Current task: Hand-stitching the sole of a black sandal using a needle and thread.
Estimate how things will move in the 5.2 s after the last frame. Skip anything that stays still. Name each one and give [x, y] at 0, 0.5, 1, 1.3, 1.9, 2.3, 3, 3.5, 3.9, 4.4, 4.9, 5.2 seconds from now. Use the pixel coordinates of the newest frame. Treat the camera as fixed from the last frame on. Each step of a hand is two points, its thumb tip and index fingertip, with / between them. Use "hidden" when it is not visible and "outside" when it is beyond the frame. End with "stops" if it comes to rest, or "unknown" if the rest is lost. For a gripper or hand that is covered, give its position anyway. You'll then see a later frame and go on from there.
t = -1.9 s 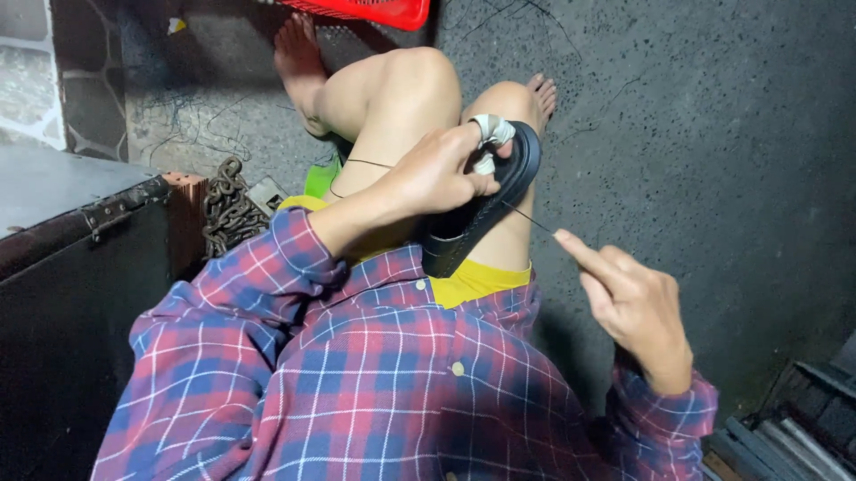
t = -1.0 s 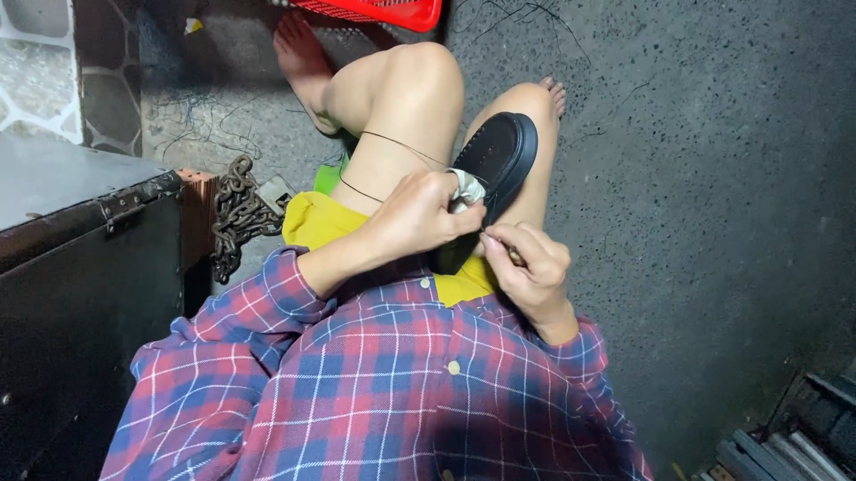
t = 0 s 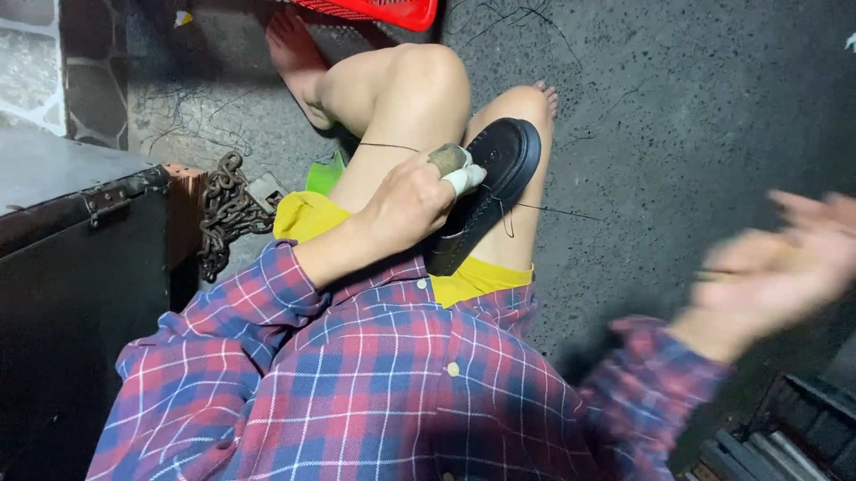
black sandal: [484, 195] [480, 201] [480, 201] [480, 201] [480, 201] [476, 202] [475, 202] [495, 174] [484, 198] [491, 203] [495, 181] [492, 177]
wooden-handled stitching awl: [749, 265] [543, 218] [548, 215] [573, 224] [532, 233] [542, 234] [525, 218] [528, 217] [533, 221] [573, 259] [526, 251] [521, 256]
black thread: [522, 206] [499, 205] [505, 209] [525, 205] [464, 181] [378, 82] [378, 82] [384, 134] [382, 133] [520, 211] [433, 151] [429, 151]
left hand: [452, 192]/[480, 172] [512, 106]/[519, 118] [569, 92]/[558, 105] [452, 198]/[461, 191] [475, 145]/[485, 105] [508, 177]/[536, 128] [503, 173]/[516, 125] [481, 215]/[485, 215] [480, 203]/[493, 167] [474, 213]/[478, 187] [490, 220]/[469, 216] [493, 220]/[467, 224]
right hand: [803, 246]/[788, 220] [506, 210]/[508, 212] [507, 216]/[510, 218] [571, 223]/[559, 192] [531, 231]/[515, 199] [534, 228]/[513, 190] [516, 206]/[504, 191] [519, 212]/[504, 197] [526, 223]/[505, 200] [544, 259]/[550, 233] [494, 238]/[498, 239] [501, 248]/[497, 238]

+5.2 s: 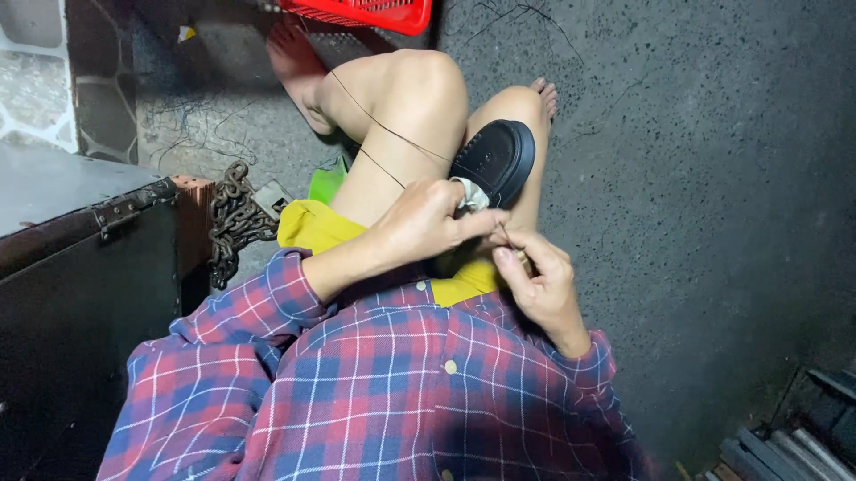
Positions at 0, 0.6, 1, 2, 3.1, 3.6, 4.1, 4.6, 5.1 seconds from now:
black sandal: [490, 176] [486, 193] [483, 201] [478, 199] [478, 199] [475, 203] [475, 202] [483, 193] [483, 196]
wooden-handled stitching awl: [519, 255] [548, 255] [801, 268] [550, 201] [539, 229] [547, 224] [529, 209] [535, 203] [536, 211]
black thread: [425, 152] [420, 149] [513, 214] [505, 190] [465, 180] [462, 175] [462, 175] [381, 133] [382, 139]
left hand: [491, 220]/[465, 224] [465, 197]/[468, 202] [465, 182]/[487, 166] [581, 19]/[578, 37] [478, 133]/[475, 103] [511, 170]/[512, 131] [509, 171]/[501, 121] [462, 198]/[448, 189] [474, 189]/[470, 185]
right hand: [499, 247]/[495, 238] [549, 234]/[537, 219] outside/[851, 222] [511, 196]/[511, 200] [533, 223]/[518, 192] [545, 221]/[512, 185] [522, 203]/[507, 183] stops

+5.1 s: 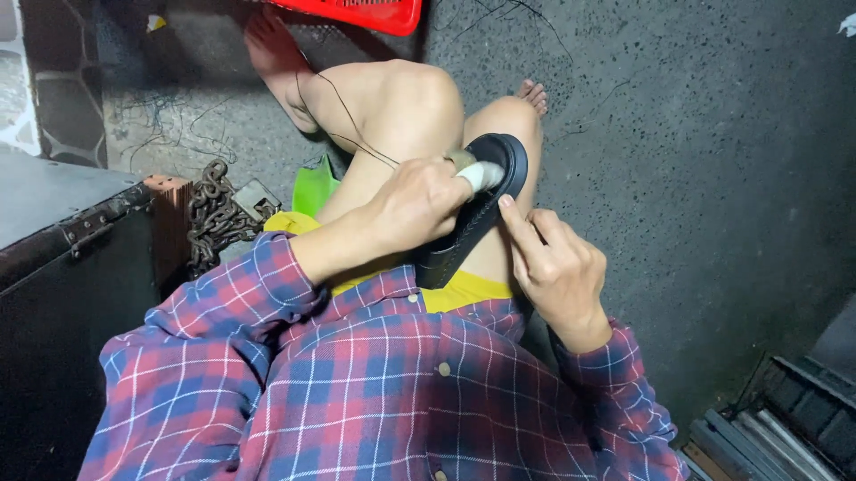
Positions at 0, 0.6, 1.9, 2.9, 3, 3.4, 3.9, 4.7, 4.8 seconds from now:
wooden-handled stitching awl: [531, 230] [577, 265] [812, 303] [546, 233] [549, 225] [546, 216] [556, 232] [544, 232] [549, 236]
black thread: [372, 150] [521, 218] [518, 207] [498, 213] [499, 211] [498, 137] [416, 140] [378, 87] [378, 87]
left hand: [468, 205]/[464, 201] [466, 205]/[484, 170] [451, 195]/[457, 193] [474, 125]/[480, 137] [507, 84]/[506, 98] [561, 17]/[557, 34] [330, 51]/[342, 56] [506, 177]/[498, 147] [509, 177]/[501, 147]
right hand: [520, 225]/[501, 206] [567, 276]/[559, 241] outside [503, 221]/[504, 219] [507, 219]/[505, 221] [504, 212]/[500, 214] [550, 234]/[542, 198] [529, 233]/[515, 198] [535, 236]/[514, 197]

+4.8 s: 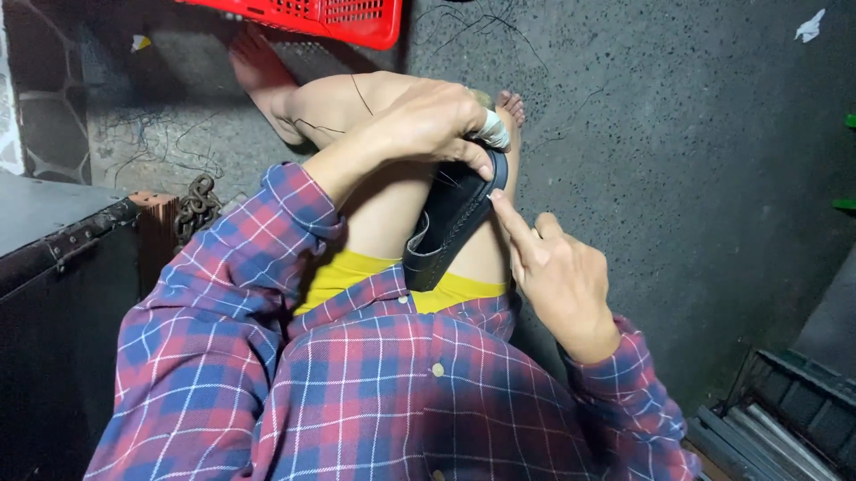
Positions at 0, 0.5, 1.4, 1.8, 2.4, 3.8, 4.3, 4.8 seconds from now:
wooden-handled stitching awl: [531, 232] [519, 219] [519, 224] [542, 234] [542, 241] [785, 251] [530, 217] [534, 195]
black thread: [361, 96] [361, 96] [356, 145] [370, 140] [495, 210] [504, 213] [490, 207] [487, 136]
left hand: [490, 178]/[482, 150] [492, 175]/[486, 148] [469, 204]/[466, 195] [475, 206]/[486, 169] [461, 220]/[452, 213] [449, 188]/[458, 174] [469, 184]/[478, 163] [542, 34]/[540, 40]
right hand: [518, 234]/[496, 196] [511, 217]/[490, 194] [509, 219]/[489, 203] [535, 234]/[503, 205] [507, 231]/[514, 220] [848, 226]/[850, 201] [495, 213]/[507, 212] [492, 201]/[497, 207]

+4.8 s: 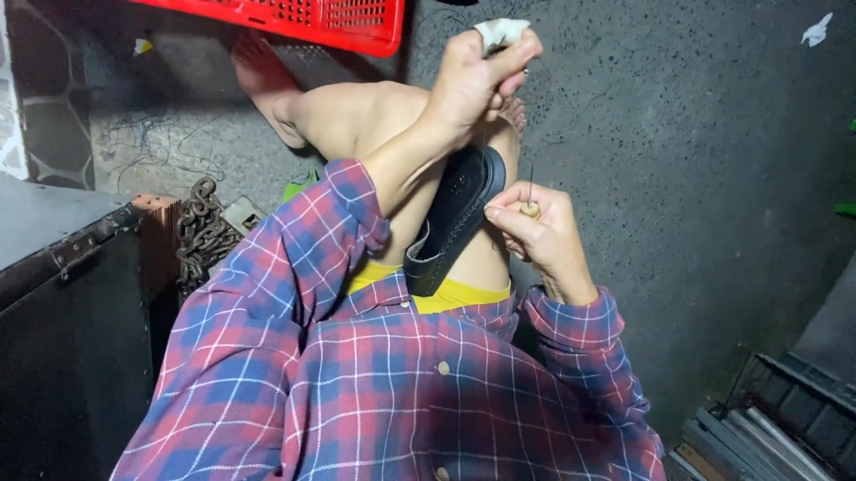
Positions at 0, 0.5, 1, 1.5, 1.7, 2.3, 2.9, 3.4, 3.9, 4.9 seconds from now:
black sandal: [453, 219] [453, 219] [453, 219] [457, 226] [455, 228] [460, 221] [462, 220] [471, 225] [469, 201] [452, 224]
wooden-handled stitching awl: [530, 206] [552, 226] [521, 235] [531, 234] [532, 223] [524, 225] [524, 228] [575, 257] [524, 251] [800, 259]
black thread: [484, 144] [425, 166] [452, 200] [362, 134] [362, 134] [368, 142] [362, 156] [507, 216] [418, 164] [519, 207]
left hand: [538, 47]/[536, 53] [384, 179]/[396, 151] [423, 182]/[426, 123] [477, 233]/[480, 160] [477, 231]/[487, 151] [460, 222]/[441, 203] [466, 208]/[464, 205] [460, 197]/[480, 167] [481, 233]/[455, 230] [455, 192]/[465, 186]
right hand: [488, 211]/[493, 218] [545, 233]/[539, 199] [521, 238]/[500, 208] [527, 238]/[497, 208] [528, 225]/[498, 207] [514, 222]/[495, 206] [513, 226]/[491, 208] [567, 273]/[550, 232] [489, 241]/[493, 243] [853, 235]/[836, 224]

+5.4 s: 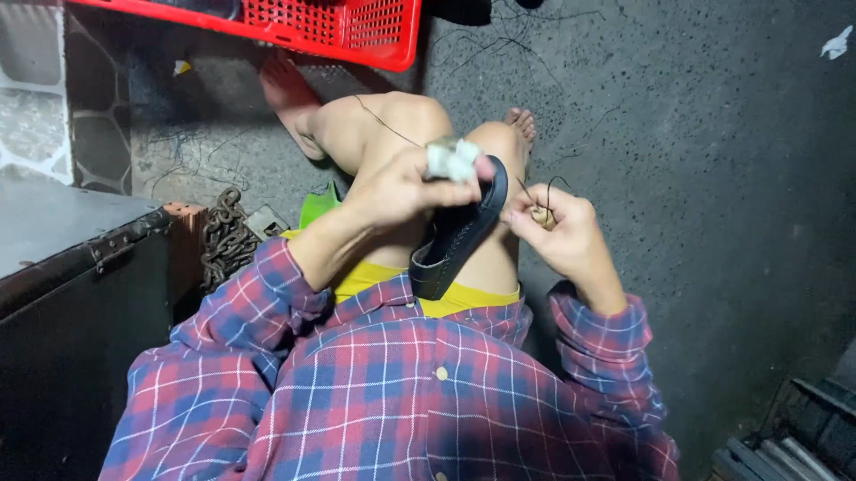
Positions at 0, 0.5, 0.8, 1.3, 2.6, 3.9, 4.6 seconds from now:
wooden-handled stitching awl: [540, 214] [537, 195] [524, 192] [544, 248] [584, 261] [505, 267] [504, 272]
black thread: [515, 200] [490, 141] [456, 151] [299, 174] [335, 224] [379, 182] [334, 178]
left hand: [474, 189]/[481, 176] [532, 32]/[532, 42] [468, 43]/[469, 49] [357, 282]/[374, 262] [478, 236]/[488, 223] [277, 153]/[275, 137] [460, 263]/[472, 190]
right hand: [506, 216]/[512, 217] [497, 201]/[502, 208] [485, 192]/[509, 166] [517, 234]/[537, 201] [544, 254]/[550, 209] [501, 265]/[483, 240] [498, 270]/[471, 246]

